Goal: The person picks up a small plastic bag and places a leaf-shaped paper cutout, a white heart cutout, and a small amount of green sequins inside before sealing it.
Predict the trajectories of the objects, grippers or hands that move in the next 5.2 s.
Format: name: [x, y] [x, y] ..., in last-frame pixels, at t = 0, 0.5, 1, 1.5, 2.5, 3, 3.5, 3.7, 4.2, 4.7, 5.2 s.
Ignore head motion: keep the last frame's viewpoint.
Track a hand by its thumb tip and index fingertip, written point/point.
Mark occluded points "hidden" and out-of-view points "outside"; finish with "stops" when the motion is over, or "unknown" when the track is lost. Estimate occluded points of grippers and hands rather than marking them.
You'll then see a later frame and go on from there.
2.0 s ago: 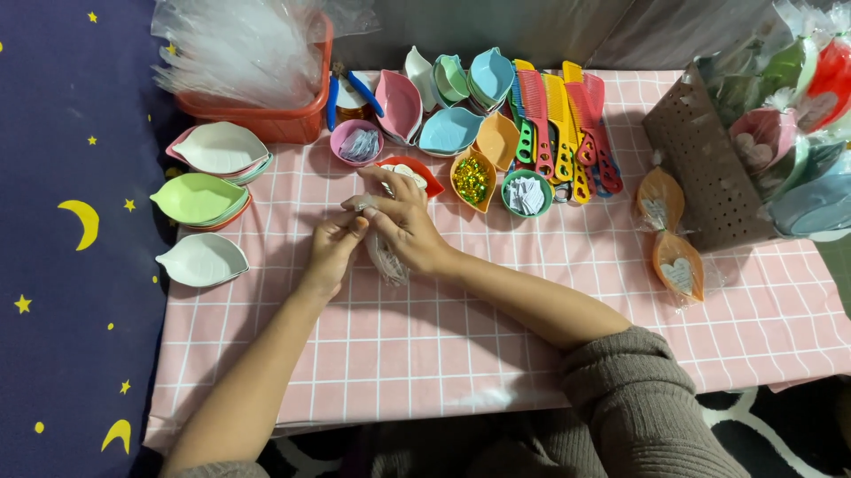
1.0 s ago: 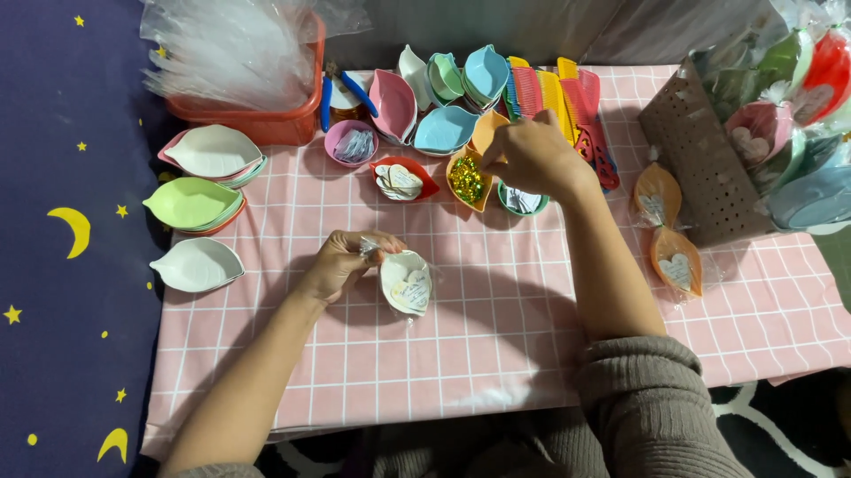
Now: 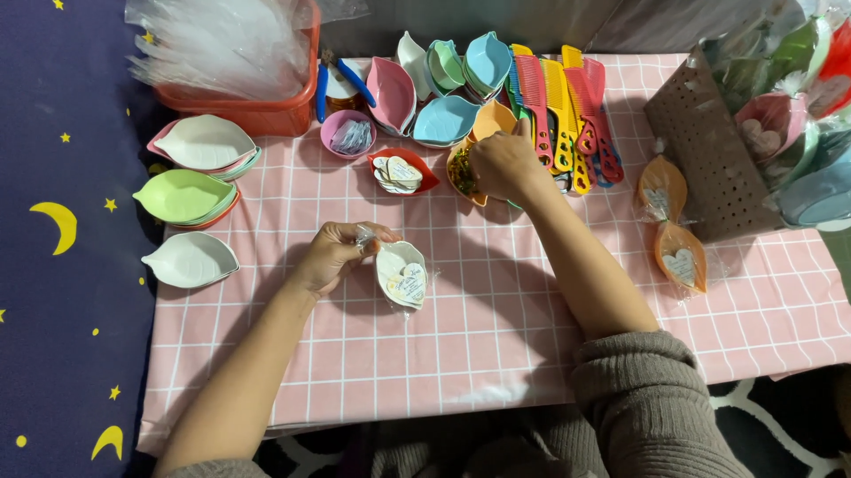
white leaf dish in clear plastic bag: [400, 272] [399, 270] [400, 270] [399, 268] [397, 265] [395, 263] [386, 252] [384, 248] [380, 248] [387, 247] [458, 246]
left hand: [382, 245]/[386, 242] [381, 243]/[384, 238] [381, 243]/[385, 239] [381, 242]/[386, 236] [378, 239]/[380, 236] [377, 239]/[372, 237] [365, 227]/[366, 224] [361, 222]/[361, 218] [361, 221]/[361, 213] [370, 221]/[366, 212] [455, 207]/[446, 192]
right hand: [484, 176]/[488, 176] [478, 160]/[480, 161] [483, 176]/[485, 176] [485, 176]/[482, 173] [490, 160]/[473, 153] [473, 237]/[471, 223] [459, 232]/[465, 235] [440, 214]/[446, 213] [369, 209]/[370, 207] [381, 208]/[383, 208] [456, 200]/[457, 199]

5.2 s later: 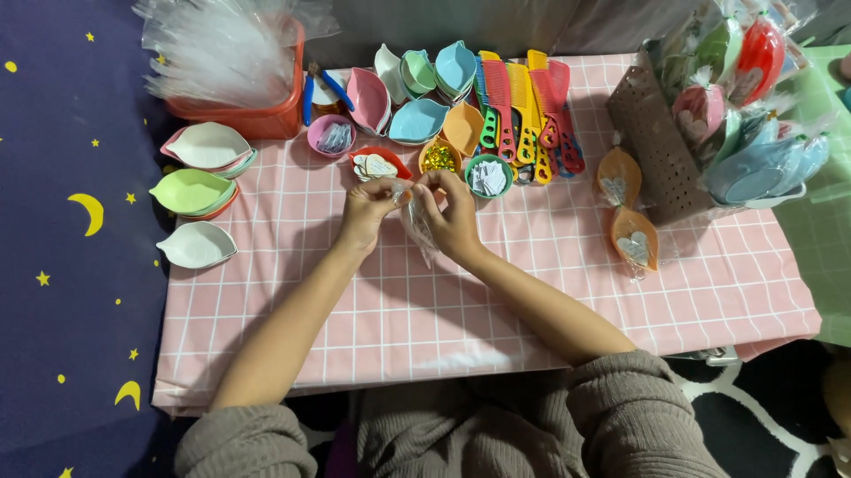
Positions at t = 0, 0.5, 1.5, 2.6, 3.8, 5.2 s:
white leaf dish in clear plastic bag: [420, 227] [417, 225] [424, 230] [402, 238] [389, 244] [408, 230]
left hand: [417, 194]/[410, 182] [415, 197]/[406, 178] [412, 200]/[410, 190] [406, 197]/[390, 182] [408, 211]/[401, 201] [418, 208]/[419, 201]
right hand: [415, 186]/[417, 186] [411, 194]/[413, 191] [411, 196]/[414, 195] [406, 201]/[406, 194] [404, 209]/[400, 203] [418, 196]/[422, 193]

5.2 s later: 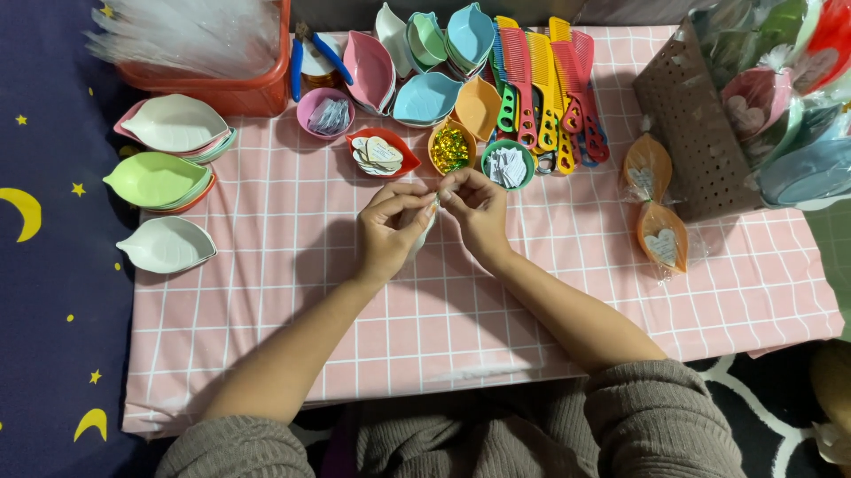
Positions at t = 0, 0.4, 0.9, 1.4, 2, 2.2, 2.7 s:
white leaf dish in clear plastic bag: [420, 231] [420, 225] [423, 223] [420, 209] [426, 216] [421, 203] [478, 200]
gold twist tie: [437, 198] [440, 196] [440, 193] [434, 186] [426, 172] hidden hidden
left hand: [434, 207]/[434, 198] [443, 217]/[443, 201] [443, 222]/[445, 202] [439, 212]/[441, 195] [412, 202]/[403, 166] [416, 201]/[387, 163] [422, 201]/[400, 163]
right hand: [432, 190]/[437, 187] [435, 188]/[436, 182] [443, 184]/[441, 176] [437, 183]/[436, 171] [436, 176]/[444, 151] [402, 229]/[422, 166] [471, 225]/[462, 164]

